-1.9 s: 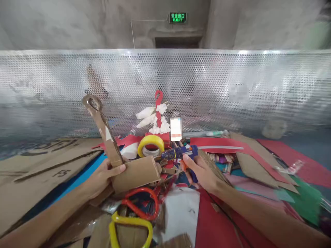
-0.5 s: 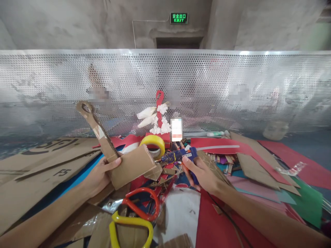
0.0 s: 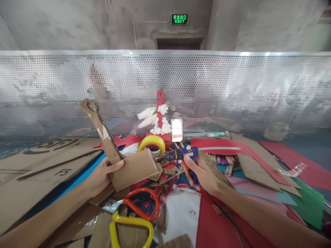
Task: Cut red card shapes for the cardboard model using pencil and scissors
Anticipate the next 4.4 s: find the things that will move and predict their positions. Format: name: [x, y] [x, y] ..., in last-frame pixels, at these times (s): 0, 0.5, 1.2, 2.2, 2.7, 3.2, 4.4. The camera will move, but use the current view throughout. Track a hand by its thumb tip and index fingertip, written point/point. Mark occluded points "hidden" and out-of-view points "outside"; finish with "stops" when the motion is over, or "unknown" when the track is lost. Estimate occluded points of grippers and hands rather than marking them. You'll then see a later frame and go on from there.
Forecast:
brown cardboard model with looped handle: [122, 166] [123, 170] [124, 170] [121, 166] [120, 164] [118, 160] [120, 163]
blue hot glue gun: [183, 156] [183, 152] [183, 152] [183, 154] [183, 154] [190, 154] [200, 170]
left hand: [126, 162]/[125, 160] [129, 166]/[128, 164] [129, 166]/[129, 163] [126, 163]/[125, 160] [124, 161]/[123, 158] [121, 157]/[121, 155] [125, 159]/[125, 157]
right hand: [183, 155]/[187, 175] [185, 152]/[178, 168] [187, 154]/[179, 168] [186, 158]/[176, 170] [187, 156]/[179, 168] [193, 158]/[191, 171] [207, 179]/[226, 185]

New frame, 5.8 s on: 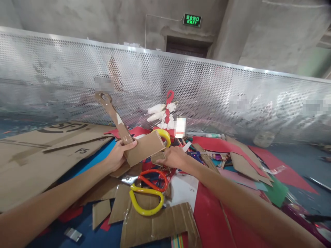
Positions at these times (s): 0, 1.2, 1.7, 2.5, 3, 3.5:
brown cardboard model with looped handle: [133, 147] [133, 147] [137, 149] [145, 153] stops
small octagonal cardboard piece: [158, 158] [178, 174] [185, 151] [182, 154] stops
left hand: [138, 143]/[136, 143] [138, 143]/[136, 143] [143, 147]/[142, 145] [153, 152]/[153, 149] [153, 154]/[151, 149] [154, 151]/[152, 148]
right hand: [155, 161]/[166, 157] [177, 192]/[167, 167] [183, 161]/[177, 146] [180, 162]/[173, 147] [179, 164]/[173, 146] [184, 157]/[178, 141]

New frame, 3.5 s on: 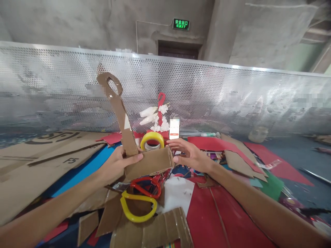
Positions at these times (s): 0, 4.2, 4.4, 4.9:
brown cardboard model with looped handle: [135, 157] [119, 156] [130, 152] [132, 158]
small octagonal cardboard piece: [171, 157] [165, 154] [173, 145] [172, 148]
left hand: [144, 156]/[143, 152] [141, 156]/[150, 156] [140, 153]/[143, 150] [142, 159]/[149, 159]
right hand: [173, 160]/[168, 144] [166, 178]/[163, 132] [178, 158]/[173, 128] [175, 157]/[169, 140]

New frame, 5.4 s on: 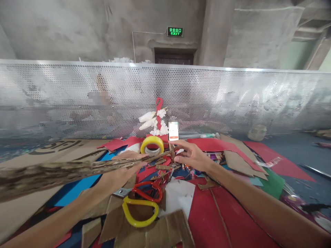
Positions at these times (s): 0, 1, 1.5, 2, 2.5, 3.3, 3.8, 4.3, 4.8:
brown cardboard model with looped handle: [132, 162] [138, 161] [137, 161] [138, 161] [134, 156] [131, 151] [133, 154] [137, 160] [134, 157]
small octagonal cardboard piece: [172, 152] [170, 152] [170, 152] [172, 155] [165, 145] [158, 135] [164, 140] [170, 152] [172, 155]
left hand: [144, 163]/[148, 163] [143, 154]/[143, 154] [144, 154]/[142, 154] [145, 159]/[143, 156] [140, 151]/[139, 150] [134, 146]/[133, 147] [136, 151]/[135, 151] [143, 158]/[141, 155] [143, 159]/[143, 155]
right hand: [175, 159]/[169, 143] [174, 154]/[173, 152] [174, 155]/[172, 152] [173, 155]/[171, 151] [173, 151]/[171, 151] [179, 178]/[179, 181] [176, 165]/[180, 167] [174, 155]/[171, 150] [174, 161]/[169, 146]

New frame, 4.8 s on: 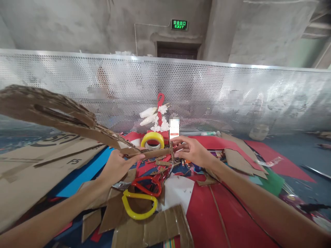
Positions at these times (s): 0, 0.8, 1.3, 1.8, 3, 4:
brown cardboard model with looped handle: [134, 152] [135, 153] [138, 157] [138, 157] [137, 151] [135, 149]
small octagonal cardboard piece: [172, 151] [172, 151] [174, 157] [174, 158] [170, 148] [166, 135]
left hand: [143, 154]/[143, 150] [145, 155]/[144, 153] [145, 157]/[145, 154] [145, 157]/[145, 155] [143, 150]/[143, 148] [141, 145]/[141, 146]
right hand: [174, 156]/[170, 142] [174, 155]/[170, 141] [176, 152]/[172, 147] [176, 153]/[171, 149] [177, 146]/[179, 149] [171, 152]/[171, 151]

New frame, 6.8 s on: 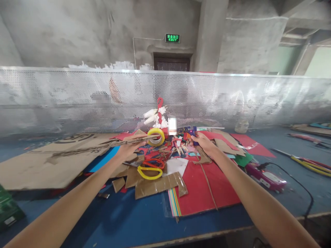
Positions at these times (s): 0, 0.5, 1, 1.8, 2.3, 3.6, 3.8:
brown cardboard model with looped handle: [129, 141] [126, 141] [125, 145] stops
blue hot glue gun: [189, 132] [186, 131] [174, 144] [174, 144] [174, 143] [175, 140] [178, 140]
right hand: [189, 136]/[192, 137] [183, 137]/[184, 140] [171, 147]/[171, 147] [170, 146]/[172, 150] [171, 145]/[174, 150] [171, 144]/[176, 151] [173, 142]/[179, 150]

